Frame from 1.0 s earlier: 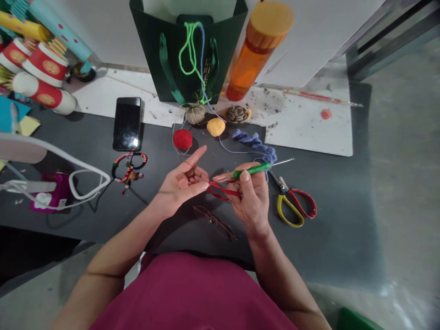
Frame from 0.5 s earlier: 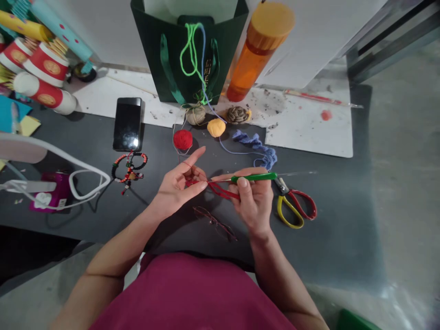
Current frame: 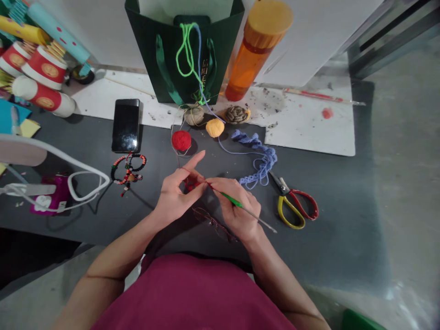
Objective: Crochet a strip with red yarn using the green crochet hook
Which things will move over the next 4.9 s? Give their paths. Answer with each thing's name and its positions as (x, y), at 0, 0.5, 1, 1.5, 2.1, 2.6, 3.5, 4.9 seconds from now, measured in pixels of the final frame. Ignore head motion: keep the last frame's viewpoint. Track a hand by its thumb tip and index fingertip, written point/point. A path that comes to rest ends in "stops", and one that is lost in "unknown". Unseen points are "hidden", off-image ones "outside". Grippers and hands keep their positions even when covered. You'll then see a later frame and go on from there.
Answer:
green crochet hook: (232, 201) (233, 207) (255, 189) (248, 176) (243, 182) (235, 190) (236, 182) (254, 177)
red crocheted yarn strip: (208, 183) (210, 187) (215, 192) (214, 195) (215, 189) (216, 194) (210, 198) (216, 191)
left hand: (207, 181)/(206, 156) (211, 186)/(210, 156) (208, 186)/(208, 155) (208, 189)/(211, 158) (210, 184)/(209, 155) (212, 188)/(212, 161) stops
right hand: (216, 191)/(206, 188) (212, 194)/(209, 191) (240, 187)/(236, 185) (242, 174)/(235, 180) (229, 179)/(226, 181) (220, 187)/(220, 185) (227, 181)/(224, 181) (245, 175)/(239, 180)

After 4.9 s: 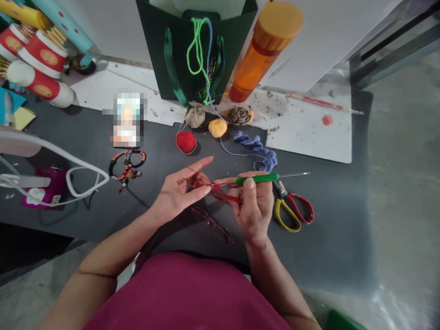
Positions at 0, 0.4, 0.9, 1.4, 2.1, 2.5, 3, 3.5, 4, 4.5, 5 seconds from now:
green crochet hook: (257, 179) (253, 190) (253, 181) (254, 178) (255, 181) (241, 194) (239, 200) (256, 181) (244, 188) (241, 192) (256, 184)
left hand: (214, 188)/(213, 159) (213, 187)/(212, 160) (214, 186)/(213, 160) (213, 186)/(212, 159) (212, 185)/(212, 160) (213, 187)/(209, 158) (215, 189)/(219, 167) (212, 185)/(216, 164) (213, 184)/(212, 160) (214, 189)/(217, 163) (209, 193)/(219, 166)
right hand: (249, 176)/(241, 181) (237, 187)/(238, 188) (240, 179)/(239, 181) (239, 176)/(239, 179) (238, 180)/(238, 183) (221, 189)/(217, 187) (219, 191)/(221, 191) (242, 178)/(239, 181) (226, 187)/(226, 185) (223, 188)/(223, 187) (243, 183)/(239, 183)

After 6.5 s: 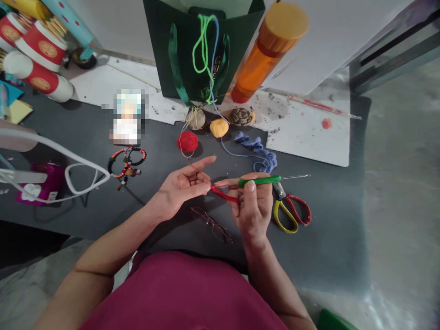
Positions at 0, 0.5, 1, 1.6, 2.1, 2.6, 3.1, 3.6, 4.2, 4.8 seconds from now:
green crochet hook: (260, 181) (262, 200) (256, 203) (256, 192) (255, 195) (244, 214) (246, 211) (247, 189) (253, 182) (258, 183)
left hand: (213, 187)/(216, 159) (213, 183)/(212, 158) (213, 181)/(209, 153) (213, 182)/(209, 153) (211, 180)/(212, 159) (210, 178)/(206, 154) (207, 176)/(204, 153) (212, 185)/(213, 155) (213, 187)/(209, 148) (213, 187)/(212, 152)
right hand: (247, 179)/(243, 184) (243, 197)/(240, 194) (238, 196)/(236, 193) (239, 190)/(234, 189) (237, 191)/(233, 190) (215, 201)/(213, 195) (219, 200)/(219, 194) (228, 186)/(230, 190) (238, 179)/(238, 183) (240, 181)/(240, 186)

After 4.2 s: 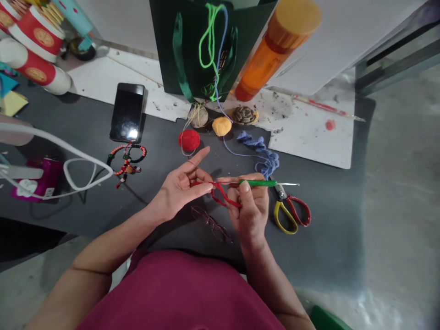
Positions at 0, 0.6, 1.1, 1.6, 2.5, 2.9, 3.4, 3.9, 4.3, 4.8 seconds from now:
green crochet hook: (257, 183) (262, 184) (263, 185) (257, 202) (252, 200) (244, 204) (264, 186) (251, 193) (247, 199) (258, 181)
left hand: (216, 187)/(212, 147) (215, 187)/(215, 151) (215, 187)/(216, 153) (214, 186)/(214, 153) (219, 190)/(213, 151) (220, 192)/(218, 157) (217, 188)/(218, 157) (219, 189)/(220, 162) (218, 189)/(219, 162) (217, 193)/(223, 166)
right hand: (241, 180)/(241, 184) (243, 182)/(242, 187) (243, 184)/(243, 188) (232, 193)/(231, 191) (227, 193)/(228, 190) (223, 195)/(226, 193) (248, 182)/(245, 184) (227, 190)/(227, 186) (226, 193)/(226, 190) (246, 179)/(241, 181)

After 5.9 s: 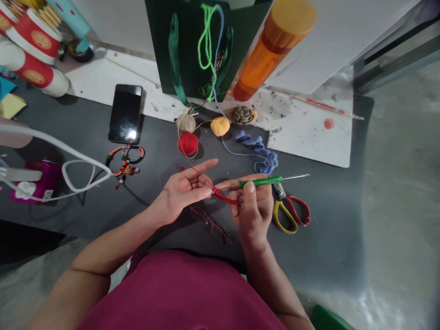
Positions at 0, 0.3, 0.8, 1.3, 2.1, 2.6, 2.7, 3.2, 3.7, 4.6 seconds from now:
green crochet hook: (261, 182) (262, 199) (253, 198) (250, 187) (258, 188) (245, 185) (250, 184) (256, 179) (256, 180) (259, 202)
right hand: (247, 180)/(242, 186) (235, 194)/(233, 190) (234, 193)/(230, 190) (236, 183)/(232, 185) (240, 185)/(234, 185) (232, 184)/(229, 186) (236, 182)/(232, 184) (245, 179)/(237, 183) (246, 179)/(238, 184) (234, 197)/(232, 192)

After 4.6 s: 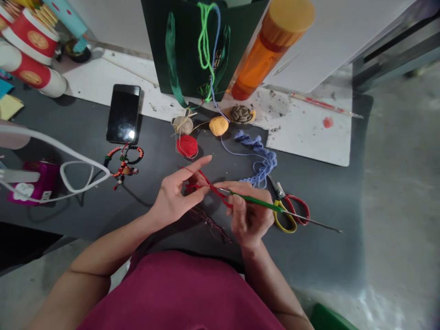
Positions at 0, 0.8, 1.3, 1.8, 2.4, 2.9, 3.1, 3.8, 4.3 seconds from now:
green crochet hook: (257, 202) (248, 200) (261, 186) (250, 186) (244, 195) (256, 191) (259, 187) (249, 183) (253, 179)
left hand: (212, 188)/(211, 158) (215, 192)/(220, 166) (212, 189)/(216, 164) (215, 191)/(218, 164) (218, 192)/(219, 165) (216, 190)/(216, 163) (215, 192)/(219, 168) (216, 195)/(219, 164) (213, 191)/(217, 160)
right hand: (232, 198)/(230, 192) (230, 195)/(228, 191) (249, 183)/(240, 186) (235, 182)/(229, 184) (226, 189)/(224, 188) (241, 188)/(237, 186) (245, 184)/(239, 184) (237, 180)/(231, 183) (243, 178)/(235, 183)

